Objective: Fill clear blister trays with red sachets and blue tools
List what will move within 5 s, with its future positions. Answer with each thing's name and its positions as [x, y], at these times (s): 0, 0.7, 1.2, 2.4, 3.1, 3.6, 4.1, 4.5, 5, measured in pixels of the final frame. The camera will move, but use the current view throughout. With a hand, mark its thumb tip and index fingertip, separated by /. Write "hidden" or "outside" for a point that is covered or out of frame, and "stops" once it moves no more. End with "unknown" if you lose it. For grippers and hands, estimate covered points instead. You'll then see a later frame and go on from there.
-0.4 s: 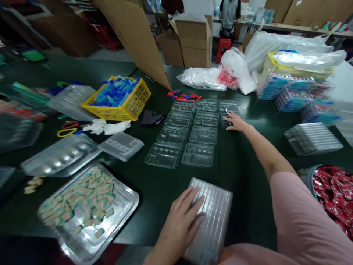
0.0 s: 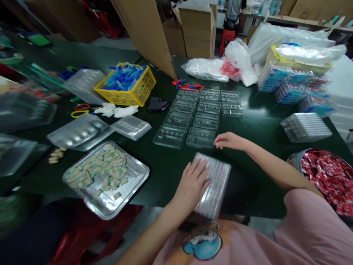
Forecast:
stack of clear blister trays: [211, 185] [211, 185] [212, 188] [214, 182] [214, 183] [213, 183] [214, 183] [213, 184] [210, 195]
clear blister tray: hidden hidden [222, 147] [233, 121] stops
clear blister tray: hidden hidden hidden hidden [237, 146] [233, 143] [230, 138] stops
left hand: [208, 178]/[210, 168] [218, 176]/[220, 164] [217, 177]/[220, 166] [220, 172]/[223, 161] [221, 173]/[223, 163] [221, 173]/[223, 163] [221, 173]/[224, 163] [221, 175]/[224, 164] [218, 185]/[222, 174]
right hand: [216, 143]/[214, 142] [218, 163]/[219, 160] [229, 145]/[232, 145] [223, 157]/[223, 157] [242, 140]/[244, 141] [236, 151]/[235, 140] [231, 149]/[228, 144] [226, 166]/[228, 165] [239, 151]/[243, 152]

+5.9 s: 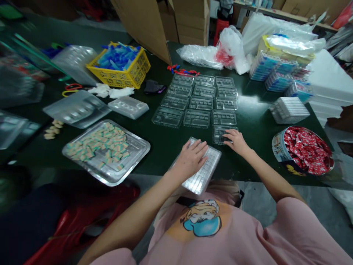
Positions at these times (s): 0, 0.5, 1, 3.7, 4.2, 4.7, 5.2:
stack of clear blister trays: [200, 166] [181, 176] [177, 176] [171, 178] [176, 177] [176, 176] [176, 179]
clear blister tray: hidden hidden hidden hidden hidden [168, 151] [194, 146]
left hand: [207, 157]/[210, 149] [185, 166]/[188, 156] [180, 168]/[182, 157] unknown
right hand: [224, 142]/[222, 139] [187, 155]/[192, 155] [183, 152]/[188, 151] [161, 146]/[159, 141] [167, 155]/[173, 155] [172, 149]/[176, 149] [196, 135]/[195, 134]

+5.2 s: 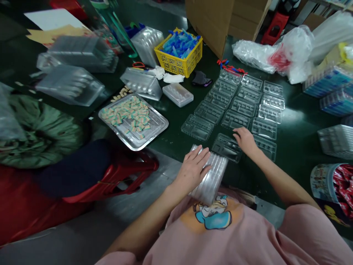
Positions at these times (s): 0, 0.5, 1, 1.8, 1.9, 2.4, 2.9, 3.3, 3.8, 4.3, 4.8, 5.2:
stack of clear blister trays: [208, 175] [208, 175] [208, 175] [207, 182] [207, 182] [205, 181] [209, 186] [211, 185] [218, 187] [221, 194] [222, 198] [222, 201]
clear blister tray: [227, 147] [229, 136] [232, 135] stops
clear blister tray: hidden hidden hidden [184, 137] [182, 139] [174, 141] [184, 146] [188, 142] stops
left hand: [210, 166]/[212, 155] [210, 166]/[212, 156] [211, 166]/[213, 156] [212, 175]/[212, 163] [212, 175]/[212, 163] [198, 168]/[201, 155] [206, 173]/[208, 159] [207, 172]/[206, 154] [212, 162]/[215, 156] [219, 169]/[217, 155] [214, 177]/[214, 166] [215, 179]/[215, 180]
right hand: [233, 138]/[231, 136] [225, 145]/[223, 140] [215, 156]/[217, 157] [192, 126]/[193, 132] [190, 127]/[190, 133] [186, 142]/[185, 135] [200, 142]/[198, 141] [202, 139]/[201, 137] [227, 170]/[226, 169] [232, 179]/[233, 178] [233, 151]/[234, 153] [230, 147]/[226, 142]

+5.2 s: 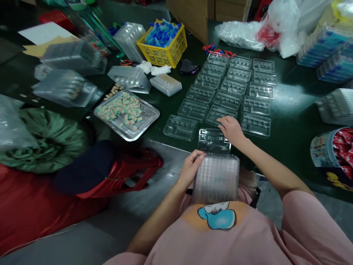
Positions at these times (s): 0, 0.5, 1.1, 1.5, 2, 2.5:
stack of clear blister trays: [216, 178] [223, 181] [236, 182] stops
clear blister tray: [215, 141] [212, 134] [218, 134] stops
left hand: [203, 155]/[205, 157] [210, 159]/[211, 161] [229, 158]/[230, 154] [229, 159]/[230, 152] [228, 159]/[224, 143] [229, 161]/[228, 163]
right hand: [219, 125]/[215, 122] [213, 141]/[214, 131] [245, 166]/[244, 167] [245, 169]/[246, 170] [251, 146]/[252, 149] [251, 143]/[251, 140]

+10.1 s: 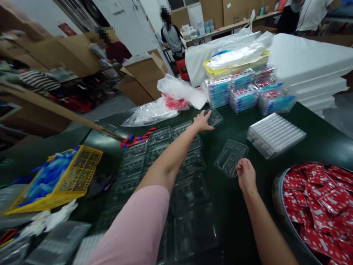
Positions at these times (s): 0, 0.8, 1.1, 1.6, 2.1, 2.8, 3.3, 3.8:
stack of clear blister trays: [91, 249] [91, 249] [91, 249] [91, 249] [91, 249] outside outside outside
clear blister tray: [231, 158] [233, 155] [224, 132] [213, 132] [216, 136] stops
left hand: [213, 130]/[210, 111] [241, 159]/[239, 138] [228, 140]/[231, 124] [218, 142]/[219, 126] outside/[68, 232] outside/[118, 243] outside/[122, 244] outside/[121, 248]
right hand: [243, 160]/[242, 164] [243, 158]/[242, 159] [239, 159]/[238, 157] [238, 158]/[237, 157] [233, 164]/[233, 162] [121, 250]/[128, 244] [121, 254]/[126, 243] [136, 206]/[146, 204]

